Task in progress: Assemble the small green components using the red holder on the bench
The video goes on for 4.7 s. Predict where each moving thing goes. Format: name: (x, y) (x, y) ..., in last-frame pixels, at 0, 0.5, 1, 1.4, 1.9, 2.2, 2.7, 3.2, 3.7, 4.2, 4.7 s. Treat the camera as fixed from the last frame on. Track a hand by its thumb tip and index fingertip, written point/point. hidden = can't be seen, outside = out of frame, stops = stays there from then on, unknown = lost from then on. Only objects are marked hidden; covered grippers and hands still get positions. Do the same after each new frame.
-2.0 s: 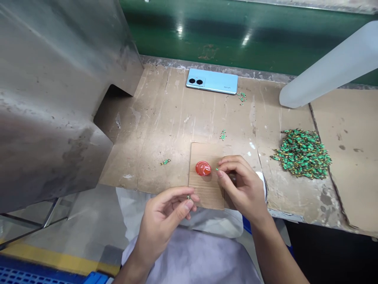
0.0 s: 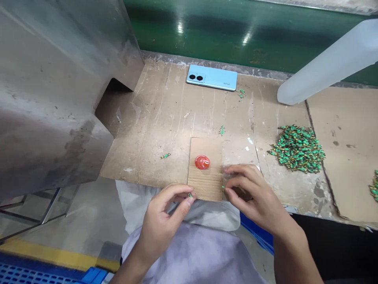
green and gold toy figure body: (190, 195) (195, 196) (194, 197) (201, 210) (203, 214) (202, 215) (203, 216) (205, 219) (203, 217) (203, 219) (203, 224)
tiny green toy limb piece: (223, 188) (222, 193) (225, 192) (208, 209) (204, 211) (204, 212) hidden hidden hidden hidden hidden
left hand: (190, 197)/(194, 193) (193, 199)/(199, 196) (194, 202)/(197, 195) (203, 212)/(204, 205) (206, 218)/(205, 210) (206, 218)/(204, 212) (207, 220)/(207, 213) (209, 221)/(205, 217) (204, 219)/(202, 214) (205, 222)/(200, 215) (211, 229)/(201, 224)
right hand: (227, 185)/(226, 189) (226, 191)/(227, 197) (229, 192)/(230, 196) (212, 209)/(211, 212) (209, 210)/(205, 215) (209, 210)/(205, 214) (209, 211)/(205, 215) (210, 213)/(205, 215) (210, 215)/(203, 217) (206, 225)/(200, 219) (206, 229)/(200, 225)

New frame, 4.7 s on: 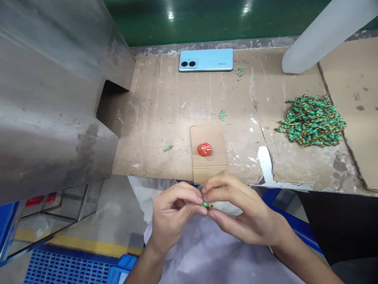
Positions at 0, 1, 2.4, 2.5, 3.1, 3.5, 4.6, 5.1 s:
green and gold toy figure body: (207, 205) (207, 216) (208, 213) (208, 214) (210, 219) (211, 219) (210, 219) (209, 229)
left hand: (214, 210)/(205, 205) (219, 226)/(207, 219) (215, 214)/(209, 217) (215, 215)/(209, 219) (221, 221)/(211, 225) (221, 221)/(212, 223) (221, 232)/(210, 222) (212, 235)/(207, 226)
right hand: (210, 210)/(203, 206) (212, 219)/(204, 218) (210, 212)/(212, 219) (211, 214)/(213, 219) (215, 219)/(216, 225) (215, 219)/(218, 228) (211, 218)/(214, 224) unknown

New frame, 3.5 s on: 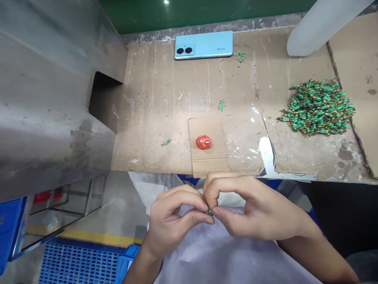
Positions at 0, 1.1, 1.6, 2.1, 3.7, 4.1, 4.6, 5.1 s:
green and gold toy figure body: (210, 212) (209, 213) (208, 222) (193, 218) hidden hidden hidden (195, 232)
left hand: (219, 214)/(211, 216) (220, 225)/(209, 215) (210, 228)/(206, 219) (197, 234)/(190, 219) unknown

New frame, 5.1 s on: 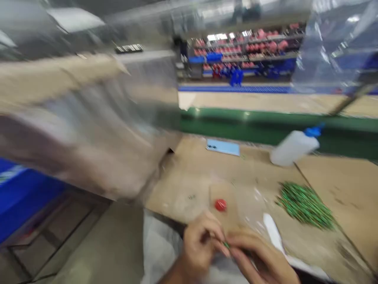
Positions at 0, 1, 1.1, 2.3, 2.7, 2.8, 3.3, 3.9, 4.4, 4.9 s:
green and gold toy figure body: (227, 245) (232, 254) hidden hidden hidden hidden hidden hidden hidden hidden
green and gold toy figure body: (192, 197) (192, 197) (192, 197) (192, 197) (192, 197) (192, 197) (195, 199) (200, 203) (208, 208) (216, 209)
right hand: (222, 246)/(222, 240) (231, 250)/(228, 244) (249, 214)/(246, 214) (300, 166)/(298, 165) (328, 167)/(321, 165) (328, 181)/(320, 176) (326, 198)/(323, 198) (240, 187)/(237, 189) (239, 189)/(238, 191) (236, 187)/(235, 189)

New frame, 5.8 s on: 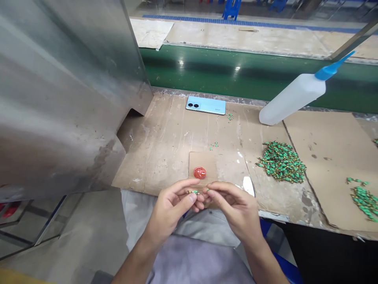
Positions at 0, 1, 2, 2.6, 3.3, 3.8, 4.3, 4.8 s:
green and gold toy figure body: (194, 192) (185, 203) hidden (182, 188) (194, 200) (196, 206) (199, 208) (201, 209)
tiny green toy limb piece: (207, 190) (198, 202) (208, 173) (208, 173) (199, 201) (198, 207) hidden hidden
left hand: (200, 194)/(201, 186) (194, 203)/(198, 209) (183, 190)/(179, 191) (185, 191)/(185, 186) (198, 202)/(195, 196) (201, 212)/(198, 206) (206, 219)/(201, 209) (206, 218)/(202, 211)
right hand: (210, 190)/(207, 190) (200, 203)/(199, 209) (210, 174)/(209, 175) (210, 174)/(208, 176) (203, 202)/(202, 205) (201, 208)/(199, 212) (201, 211)/(199, 215) (202, 209)/(200, 215)

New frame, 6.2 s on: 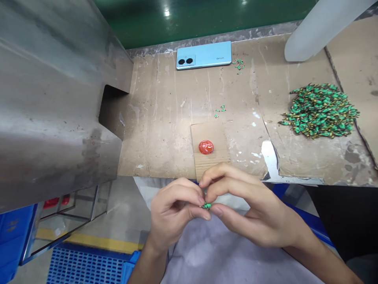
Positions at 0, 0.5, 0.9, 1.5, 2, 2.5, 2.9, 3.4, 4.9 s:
green and gold toy figure body: (207, 206) (208, 214) (209, 223) (207, 229) (211, 226) (218, 212) (210, 207) (208, 205) (205, 205)
left hand: (220, 218)/(207, 209) (223, 229)/(206, 220) (216, 239)/(203, 226) (225, 253)/(203, 235) (228, 233)/(212, 225) (205, 213)/(214, 211) (201, 206)/(209, 209) (200, 203)/(212, 203) (199, 202)/(212, 203)
right hand: (211, 206)/(205, 207) (213, 217)/(207, 220) (214, 224)/(209, 234) (213, 239)/(212, 245) (218, 228)/(212, 243) (222, 214)/(215, 232) (215, 214)/(210, 218) (211, 211)/(210, 213) (209, 209)/(205, 217)

